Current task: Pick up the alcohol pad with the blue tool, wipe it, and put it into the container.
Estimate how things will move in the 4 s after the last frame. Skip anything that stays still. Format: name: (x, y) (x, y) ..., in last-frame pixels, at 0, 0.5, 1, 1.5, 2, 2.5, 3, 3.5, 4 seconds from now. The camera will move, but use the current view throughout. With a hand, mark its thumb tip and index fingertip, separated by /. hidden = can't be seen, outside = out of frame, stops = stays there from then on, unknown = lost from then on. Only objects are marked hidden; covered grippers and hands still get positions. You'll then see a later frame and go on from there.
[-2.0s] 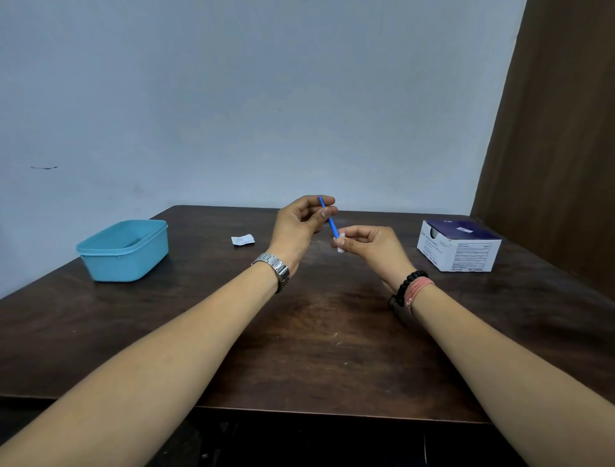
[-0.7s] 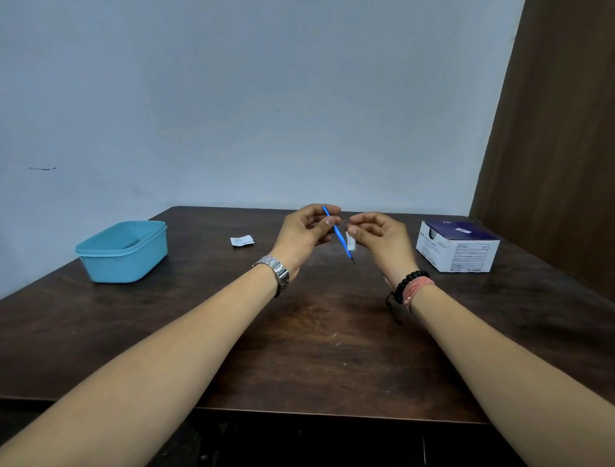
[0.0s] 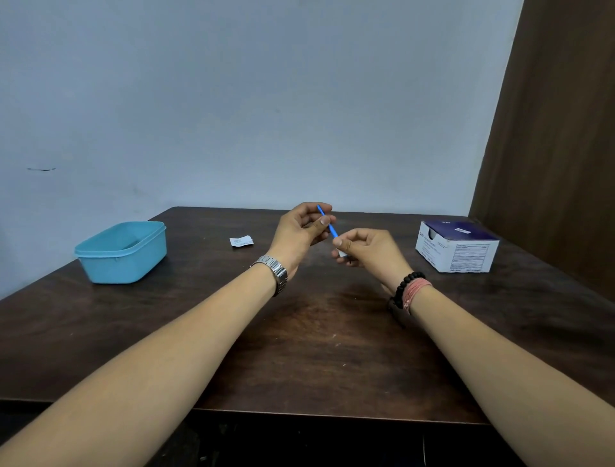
blue tool: (332, 229) (338, 230) (333, 223) (360, 221) (364, 210) (377, 209) (365, 226) (353, 235) (346, 232)
white alcohol pad: (341, 249) (342, 237) (338, 228) (348, 221) (348, 217) (367, 211) hidden hidden hidden
left hand: (327, 220)/(330, 210) (328, 217)/(336, 213) (320, 212)/(322, 204) (334, 222)/(336, 222) (337, 221)/(341, 228) (338, 228)/(345, 232) (358, 227)/(364, 221) (350, 237)/(353, 231) (345, 232)/(347, 226)
right hand: (333, 239)/(334, 244) (337, 237)/(343, 234) (340, 230)/(341, 226) (344, 225)/(342, 218) (348, 220)/(345, 215) (360, 211)/(360, 210) (349, 237)/(342, 236) (332, 254)/(330, 261) (327, 261)/(328, 266)

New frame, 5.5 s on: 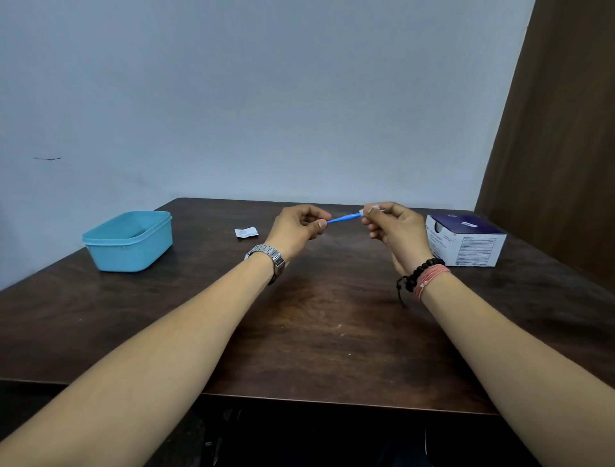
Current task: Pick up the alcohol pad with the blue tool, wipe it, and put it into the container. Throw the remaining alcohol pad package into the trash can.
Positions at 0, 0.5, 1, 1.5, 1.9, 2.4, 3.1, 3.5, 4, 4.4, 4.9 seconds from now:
blue tool: (346, 218) (332, 203) (318, 237) (332, 240) (337, 241) (346, 231) (352, 223) (344, 216) (178, 178) hidden hidden
white alcohol pad: (366, 211) (395, 205) (347, 232) (337, 236) (337, 239) (354, 215) (365, 207) (378, 201) (338, 233) (327, 242) (329, 252)
left hand: (322, 223)/(329, 219) (303, 205)/(307, 200) (323, 205)/(327, 202) (335, 209)/(336, 206) (335, 209)/(336, 206) (345, 221)/(348, 213) (338, 232)/(349, 232) (322, 228)/(333, 234) (169, 194)/(169, 195) (152, 193)/(142, 198) (252, 228)/(249, 224)
right hand: (364, 209)/(366, 210) (386, 204)/(386, 204) (344, 237)/(343, 231) (334, 243)/(332, 239) (334, 240)/(332, 242) (348, 217)/(346, 221) (363, 205)/(357, 209) (377, 197)/(371, 200) (338, 227)/(335, 225) (332, 237)/(327, 235) (330, 246)/(326, 239)

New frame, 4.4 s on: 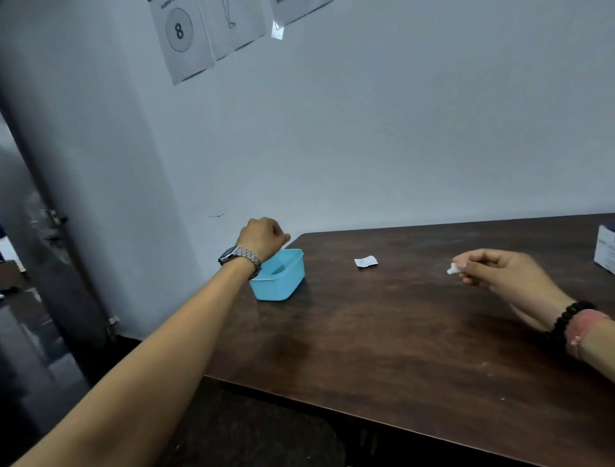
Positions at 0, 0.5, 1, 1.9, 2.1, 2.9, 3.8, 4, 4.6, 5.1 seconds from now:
alcohol pad wrapper: (366, 262) (372, 262) (400, 255) (454, 268) (456, 263) (454, 265) (460, 266) (458, 267) (456, 263) (464, 257)
left hand: (288, 236)/(281, 240) (369, 257)/(366, 253) (398, 251)/(404, 242) (447, 265)/(458, 251) (455, 267)/(460, 248) (455, 265)/(450, 242) (455, 263)/(456, 251) (454, 258)/(456, 254) (447, 267)/(447, 260) (459, 261)/(459, 256)
right hand: (458, 263)/(452, 261) (458, 273)/(451, 265) (459, 267)/(454, 264) (462, 265)/(465, 263) (463, 261)/(468, 259) (459, 261)/(463, 254) (458, 272)/(466, 261) (458, 271)/(465, 261) (457, 274)/(454, 258) (463, 260)/(467, 254)

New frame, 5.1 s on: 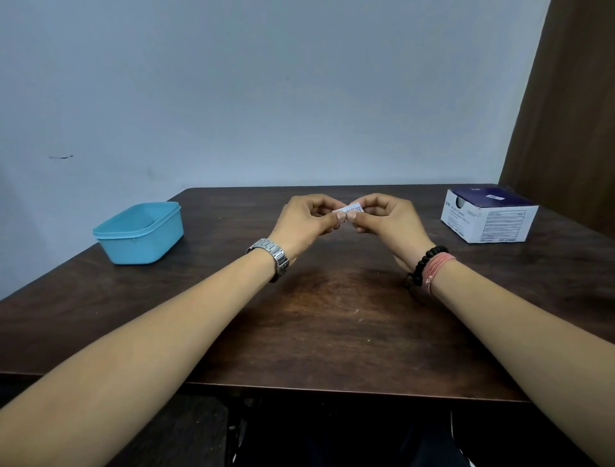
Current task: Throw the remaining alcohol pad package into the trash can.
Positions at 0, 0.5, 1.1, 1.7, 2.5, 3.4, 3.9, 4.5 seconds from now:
alcohol pad wrapper: (349, 210) (353, 210) (337, 207) (346, 213) (337, 217) (366, 186) outside outside
left hand: (345, 216)/(345, 211) (346, 214)/(341, 215) (330, 207)/(330, 194) (341, 213)/(344, 209) (335, 224)/(334, 221) (366, 195)/(364, 193) outside outside
right hand: (348, 215)/(353, 209) (351, 213)/(353, 214) (348, 213)/(346, 203) (347, 216)/(357, 212) (333, 227)/(339, 215) (368, 191)/(378, 193) outside outside

